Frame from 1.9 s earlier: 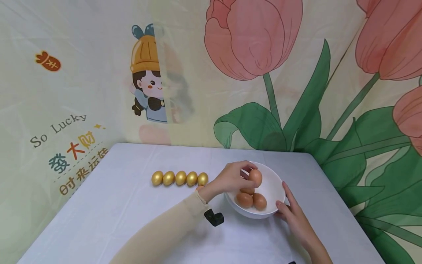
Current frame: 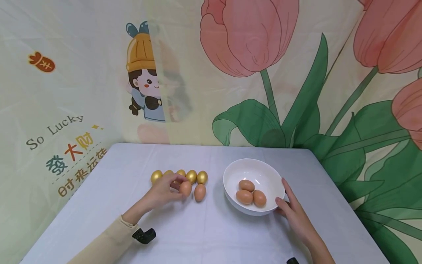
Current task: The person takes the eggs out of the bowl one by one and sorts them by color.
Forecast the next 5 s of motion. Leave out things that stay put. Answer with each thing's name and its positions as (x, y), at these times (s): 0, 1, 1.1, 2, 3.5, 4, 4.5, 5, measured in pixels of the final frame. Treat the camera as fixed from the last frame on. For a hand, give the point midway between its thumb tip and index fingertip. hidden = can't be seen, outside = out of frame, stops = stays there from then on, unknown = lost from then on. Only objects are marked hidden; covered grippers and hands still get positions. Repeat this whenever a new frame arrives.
left hand: (184, 190) (186, 193) (186, 193) (183, 187) (244, 179) (259, 186) (261, 191) (266, 194)

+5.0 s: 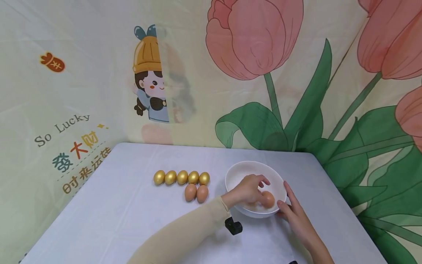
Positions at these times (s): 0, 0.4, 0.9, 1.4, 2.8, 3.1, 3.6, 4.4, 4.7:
brown egg: (267, 199) (269, 196) (268, 199) (268, 193) (228, 171) (211, 170) (188, 174) (176, 188) (177, 191)
left hand: (268, 196) (271, 196) (271, 199) (270, 194) (230, 171) (213, 170) (188, 175) (177, 189) (178, 191)

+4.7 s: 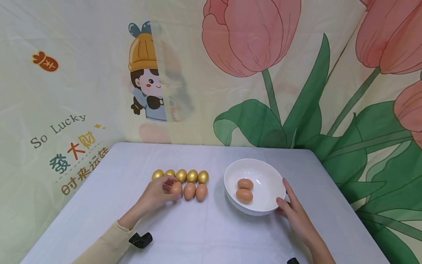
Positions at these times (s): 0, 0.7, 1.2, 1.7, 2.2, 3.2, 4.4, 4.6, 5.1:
brown egg: (245, 184) (245, 184) (245, 184) (245, 184) (245, 184) (245, 184) (258, 189) (259, 190) (261, 193)
left hand: (177, 191) (178, 190) (177, 190) (181, 177) (209, 169) (247, 176) (260, 184) (262, 188) (263, 192)

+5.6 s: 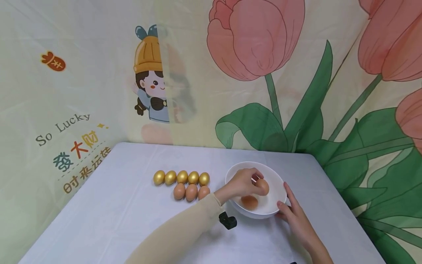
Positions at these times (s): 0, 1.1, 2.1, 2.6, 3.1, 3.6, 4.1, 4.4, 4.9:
brown egg: (262, 187) (208, 175) (167, 186) (167, 190) stops
left hand: (264, 187) (208, 175) (165, 186) (166, 191) (167, 191) (167, 190) (169, 178) (184, 172) (214, 170)

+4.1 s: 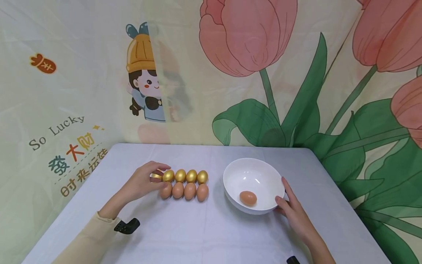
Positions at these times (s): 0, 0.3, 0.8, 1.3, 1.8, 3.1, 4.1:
brown egg: (248, 198) (248, 198) (248, 198) (248, 198) (248, 198) (252, 194) (261, 193)
left hand: (167, 178) (181, 171) (210, 168) (225, 172) (238, 181) (254, 191) (261, 194)

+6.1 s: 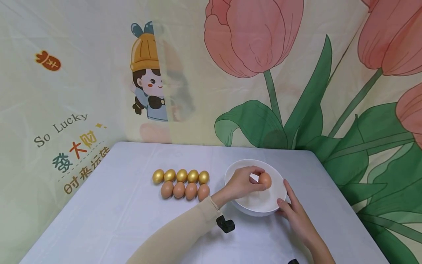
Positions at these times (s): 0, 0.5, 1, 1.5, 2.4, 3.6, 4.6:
brown egg: (264, 180) (263, 176) (242, 172) (206, 174) (163, 179) (154, 188) (156, 189)
left hand: (265, 181) (263, 177) (242, 173) (205, 174) (161, 179) (151, 187) (152, 189)

